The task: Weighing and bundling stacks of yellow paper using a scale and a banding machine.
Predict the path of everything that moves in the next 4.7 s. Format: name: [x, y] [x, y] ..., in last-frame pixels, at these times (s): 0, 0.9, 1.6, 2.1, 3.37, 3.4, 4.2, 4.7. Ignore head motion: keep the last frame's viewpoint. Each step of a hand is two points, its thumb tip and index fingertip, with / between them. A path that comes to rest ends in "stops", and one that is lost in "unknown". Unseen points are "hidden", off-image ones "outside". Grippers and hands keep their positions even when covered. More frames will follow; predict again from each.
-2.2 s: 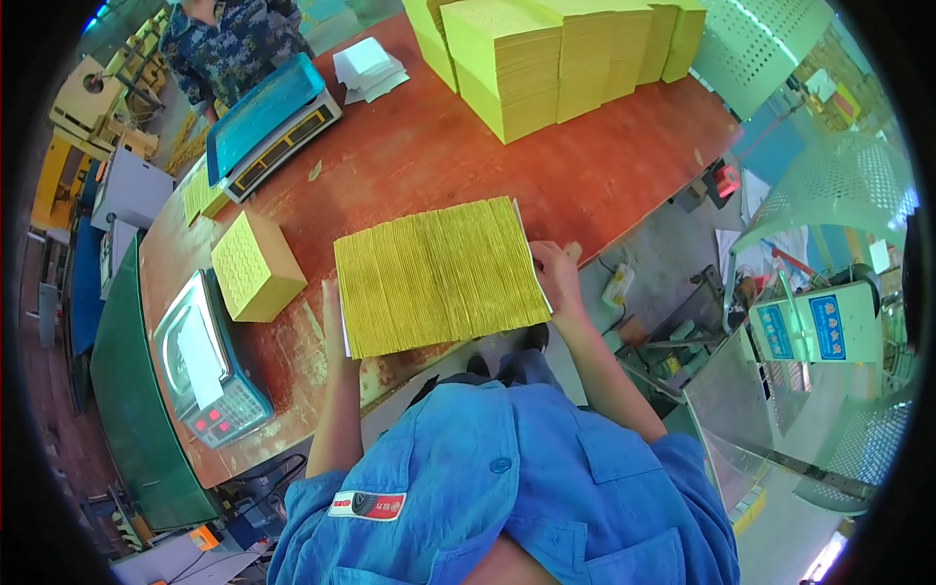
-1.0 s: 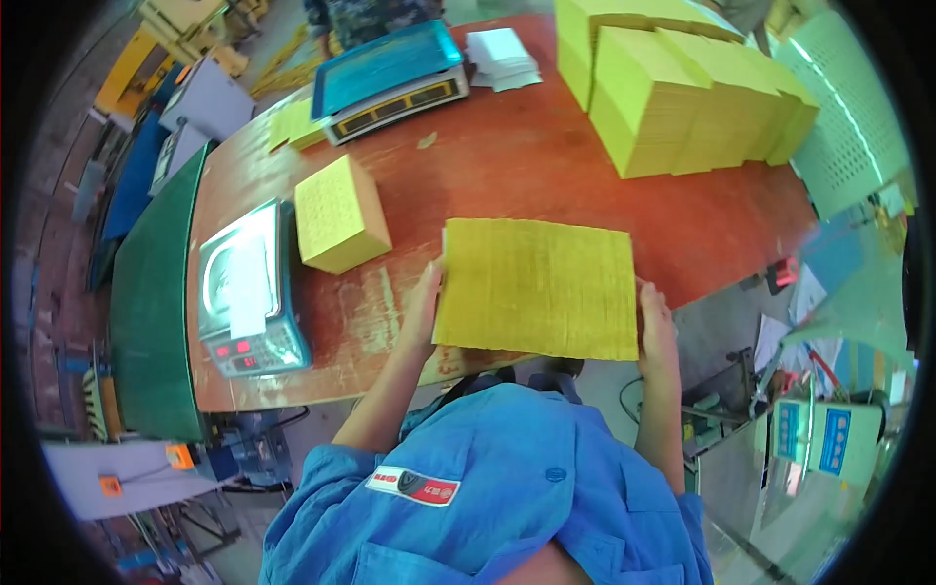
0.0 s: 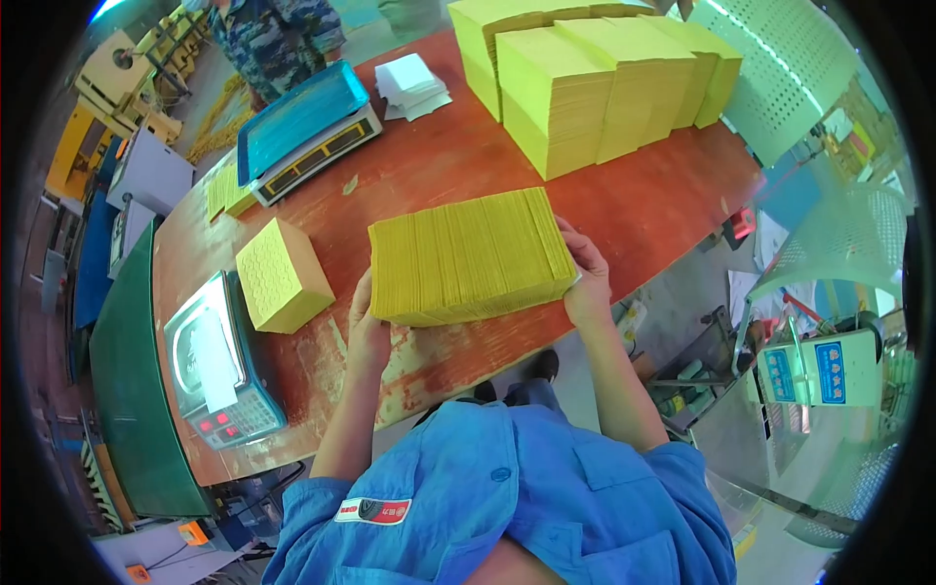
stack of yellow paper: [469, 259] [454, 264] [489, 251] [625, 409] [742, 477] [743, 477] [772, 467] [775, 454]
left hand: [385, 294]/[383, 263] [363, 312]/[360, 282] [407, 283]/[423, 266] [562, 359]/[572, 354] [744, 438]/[734, 432] [745, 438]/[736, 432] [770, 438]/[766, 435] [780, 433]/[774, 423]
right hand: [557, 254]/[556, 233] [544, 266]/[535, 239] [573, 251]/[565, 235] [688, 434]/[685, 414] [757, 506]/[751, 498] [757, 506]/[753, 498] [783, 495]/[785, 479] [781, 481]/[782, 469]

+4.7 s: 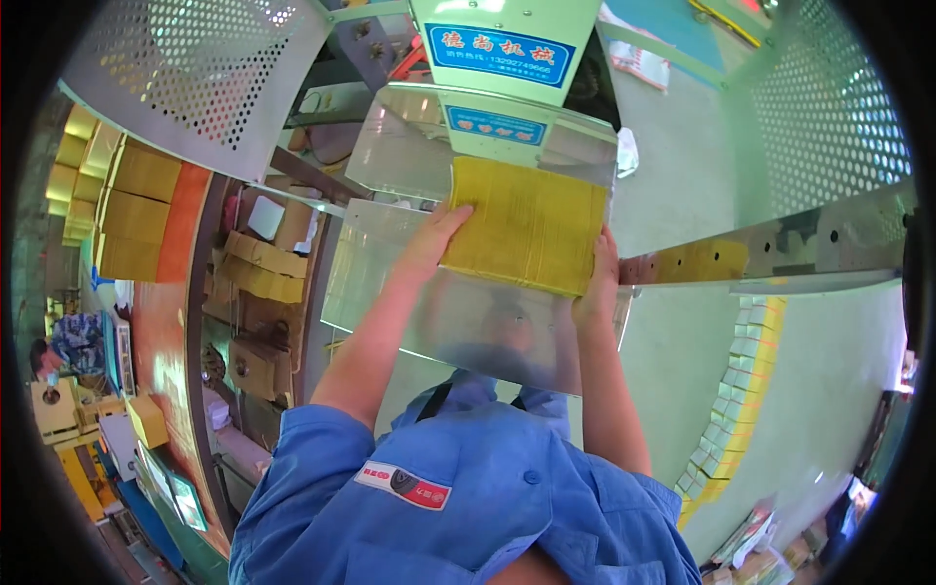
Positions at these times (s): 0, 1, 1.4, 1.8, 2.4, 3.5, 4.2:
stack of yellow paper: [524, 225] [531, 223] [523, 219] [469, 265] [383, 285] [388, 284] [394, 287]
left hand: [466, 207]/[473, 197] [489, 203]/[498, 197] [474, 202]/[478, 195] [414, 272]/[423, 263] [331, 309]/[346, 310] [340, 293]/[338, 289] [342, 275]/[354, 277]
right hand: [602, 241]/[596, 221] [603, 235]/[594, 224] [588, 221]/[572, 209] [537, 253]/[517, 241] [435, 254]/[421, 248] [466, 271]/[469, 268] [452, 282]/[456, 280]

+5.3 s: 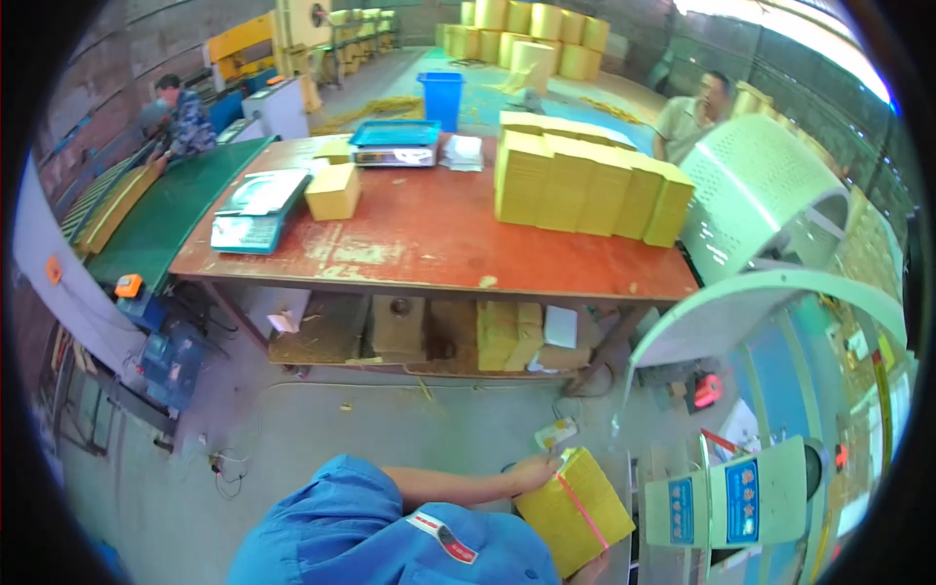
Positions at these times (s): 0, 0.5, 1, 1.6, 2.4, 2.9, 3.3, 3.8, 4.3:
stack of yellow paper: [575, 512] [574, 508] [569, 506] [572, 512] [552, 481] outside outside hidden hidden
left hand: [557, 461]/[558, 465] [545, 465]/[560, 457] [540, 447]/[554, 451] [554, 464]/[561, 458] [496, 539]/[493, 550] outside outside unknown
right hand: [599, 528]/[600, 516] [609, 542]/[619, 528] [608, 538]/[608, 531] [609, 540]/[614, 531] [598, 526]/[603, 515] outside outside unknown

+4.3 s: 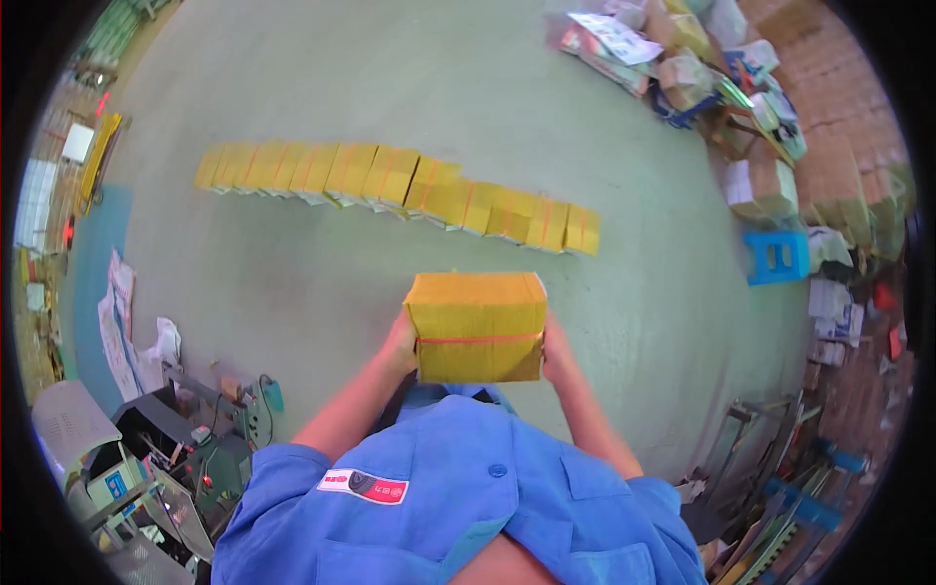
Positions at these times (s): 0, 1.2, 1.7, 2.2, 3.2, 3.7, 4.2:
stack of yellow paper: [477, 326] [487, 214] [478, 206] hidden hidden hidden hidden
left hand: [420, 293]/[443, 295] [460, 232]/[477, 234] [404, 299]/[409, 311] [545, 477]/[548, 490] [418, 532]/[425, 523] outside outside
right hand: [542, 304]/[526, 305] [503, 168]/[504, 172] [515, 212]/[521, 213] [478, 256]/[478, 247] [263, 387]/[261, 380] [310, 488]/[310, 488] [282, 554]/[286, 550]

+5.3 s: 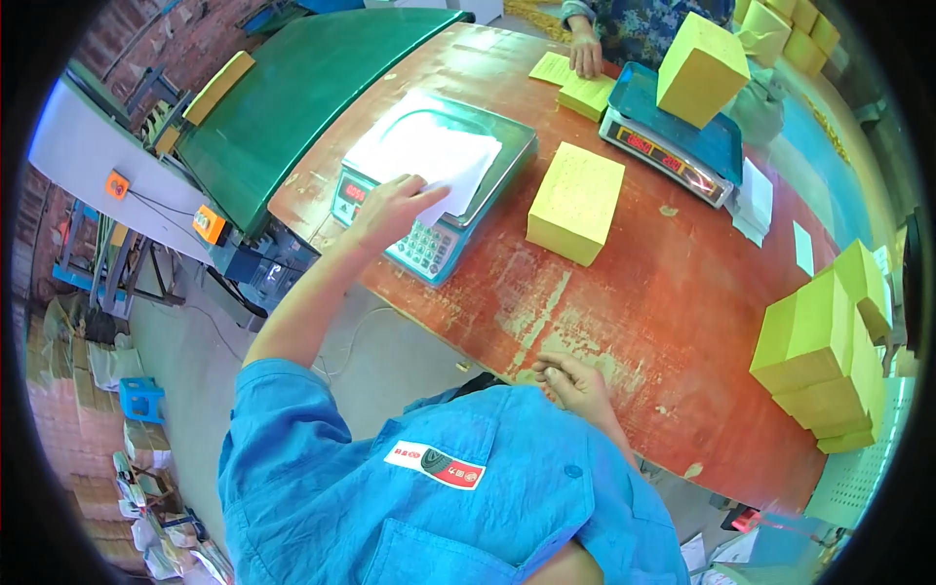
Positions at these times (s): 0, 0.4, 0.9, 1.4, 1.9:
white paper sheets: [446, 173] [451, 167] [495, 153] [648, 345] [749, 425]
left hand: [415, 205]/[437, 191] [410, 209]/[417, 199] [455, 224]/[451, 222] [628, 372]/[636, 338] [725, 448]/[730, 414]
right hand: [549, 371]/[540, 357] [540, 371]/[530, 358] [555, 349]/[541, 330] [616, 380]/[640, 352] [708, 461]/[719, 428]

